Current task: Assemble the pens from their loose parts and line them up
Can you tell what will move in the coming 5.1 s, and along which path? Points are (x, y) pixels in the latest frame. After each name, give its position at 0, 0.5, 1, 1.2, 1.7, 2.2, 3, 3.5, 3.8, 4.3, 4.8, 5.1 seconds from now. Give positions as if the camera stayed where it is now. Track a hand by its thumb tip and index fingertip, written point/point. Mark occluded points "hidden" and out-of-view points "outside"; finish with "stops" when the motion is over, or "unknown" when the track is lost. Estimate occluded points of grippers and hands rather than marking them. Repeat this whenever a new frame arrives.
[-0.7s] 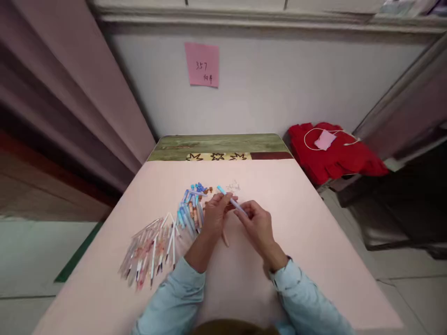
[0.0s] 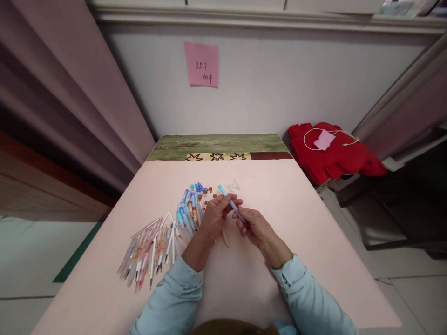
blue and lilac pen: (233, 204) (229, 198) (228, 199) (230, 199) (230, 220) (232, 231) (225, 211) (229, 195) (222, 195) stops
left hand: (232, 196)/(235, 197) (227, 194)/(228, 197) (229, 195)/(231, 200) (235, 199)/(234, 205) (215, 191)/(222, 203) (217, 150)/(237, 180) (211, 183)/(216, 194) (233, 195)/(231, 202) (227, 191)/(227, 197) (227, 192)/(229, 199) (190, 184)/(192, 183) (196, 195)/(203, 184)
right hand: (238, 207)/(233, 218) (236, 210)/(239, 213) (235, 212)/(234, 217) (236, 211)/(237, 217) (233, 212)/(240, 223) (255, 145)/(247, 179) (232, 218)/(233, 221) (230, 204)/(232, 206) (225, 209)/(227, 209) (227, 209)/(227, 212) (230, 205)/(230, 207) (229, 206)/(229, 208)

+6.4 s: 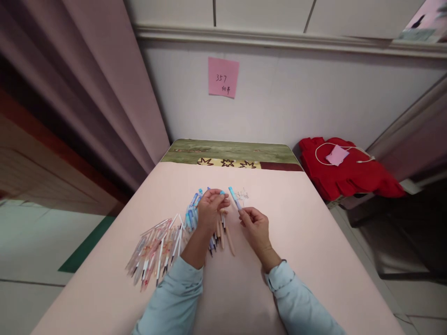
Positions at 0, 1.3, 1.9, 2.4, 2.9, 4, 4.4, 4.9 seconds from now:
blue and lilac pen: (235, 200) (226, 205) (227, 206) (228, 204) (230, 206) (253, 189) (299, 185) (292, 181)
small blue pen topper: (222, 193) (214, 191) (216, 191) (219, 191) (220, 193) (249, 175) (296, 174) (289, 173)
left hand: (225, 194)/(220, 193) (213, 192)/(217, 186) (216, 192)/(219, 191) (221, 192)/(221, 191) (223, 193)/(220, 193) (218, 189)/(222, 194) (222, 191)/(222, 194) (222, 196)/(221, 197)
right hand: (241, 211)/(240, 214) (235, 219)/(236, 222) (236, 218)/(237, 221) (237, 218)/(238, 222) (236, 219)/(237, 223) (259, 204)/(258, 205) (304, 195)/(303, 199) (296, 189)/(297, 193)

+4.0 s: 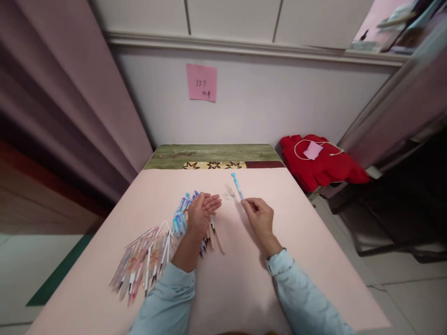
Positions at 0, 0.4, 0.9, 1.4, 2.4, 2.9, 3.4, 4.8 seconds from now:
blue and lilac pen: (238, 188) (282, 181) (275, 178) (275, 181) (278, 185) stops
small blue pen topper: (233, 175) (278, 171) (271, 171) stops
left hand: (205, 191)/(209, 196) (208, 193)/(209, 196) (209, 197)/(208, 199) (195, 213)/(194, 216) (163, 222)/(158, 224) (178, 224)/(175, 225) (174, 234)/(176, 233) (189, 233)/(186, 241)
right hand: (245, 201)/(245, 203) (286, 189)/(286, 193) (280, 184)/(281, 188) (278, 187)/(282, 189) (235, 207)/(233, 210) (248, 203)/(244, 208) stops

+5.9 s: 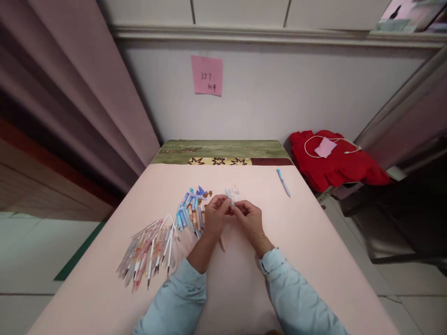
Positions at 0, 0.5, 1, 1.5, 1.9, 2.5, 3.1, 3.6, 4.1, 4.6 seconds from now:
pale blue lower pen barrel: (230, 199) (213, 197) (225, 201) (235, 196) (236, 195) (237, 197) (237, 198) (236, 198) (234, 199) (229, 201)
left hand: (231, 200)/(229, 200) (210, 191)/(211, 191) (224, 196)/(223, 198) (200, 191)/(200, 191) (207, 201)/(206, 204) (212, 207)/(213, 207) (214, 206)/(212, 203) (221, 204)/(218, 204) (212, 185)/(211, 188) (200, 187)/(200, 191)
right hand: (232, 207)/(233, 207) (256, 193)/(253, 197) (229, 208)/(232, 204) (235, 204)/(237, 207) (236, 204)/(237, 207) (236, 204)/(237, 207) (237, 205)/(238, 208) (237, 206)/(237, 208) (237, 206)/(236, 204) (237, 206)/(234, 206)

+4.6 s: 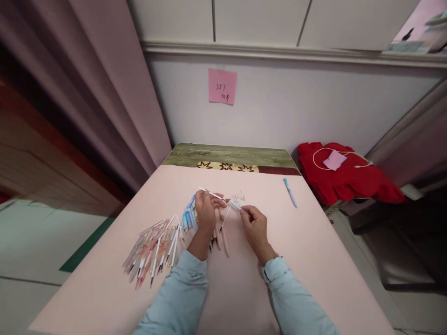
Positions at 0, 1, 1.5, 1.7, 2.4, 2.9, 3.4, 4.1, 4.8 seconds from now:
pale blue lower pen barrel: (235, 206) (232, 207) (231, 207) (232, 207) (236, 210) (236, 207) (224, 202) (220, 203) (236, 207)
white pen refill: (213, 195) (218, 196) (221, 196) (228, 200) (236, 199) (234, 198) (221, 191) (217, 193) (235, 200)
left hand: (208, 189)/(208, 194) (214, 190)/(213, 195) (220, 192)/(218, 196) (228, 195)/(228, 199) (239, 200)/(240, 203) (238, 202)/(235, 201) (223, 194)/(223, 193) (219, 195)/(217, 192) (235, 204)/(232, 202)

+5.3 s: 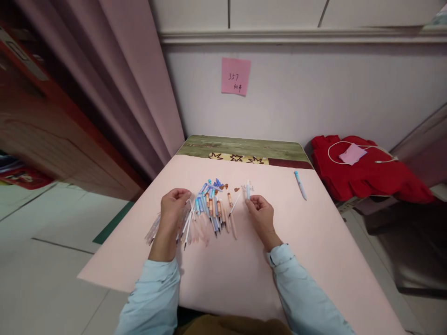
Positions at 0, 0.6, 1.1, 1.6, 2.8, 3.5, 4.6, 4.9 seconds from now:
pale blue lower pen barrel: (247, 193) (249, 194) (249, 193) (250, 194) (265, 188) (256, 191) (257, 194) (257, 195)
white pen refill: (248, 186) (249, 188) (249, 187) (250, 188) (267, 183) (257, 185) stops
bright blue upper pen barrel: hidden hidden hidden (213, 188) (227, 183) (232, 187) (230, 185) (228, 187)
left hand: (191, 192)/(189, 192) (189, 203)/(191, 204) (200, 206)/(196, 204) (212, 191)/(207, 191) (229, 184)/(228, 182) (232, 187)/(229, 177) (231, 185)/(228, 178) (229, 183)/(227, 180)
right hand: (248, 200)/(249, 200) (248, 201)/(250, 202) (248, 201)/(249, 202) (248, 201)/(248, 200) (263, 193)/(265, 192) (255, 197)/(256, 197) (257, 195)/(257, 197) (258, 195)/(256, 194)

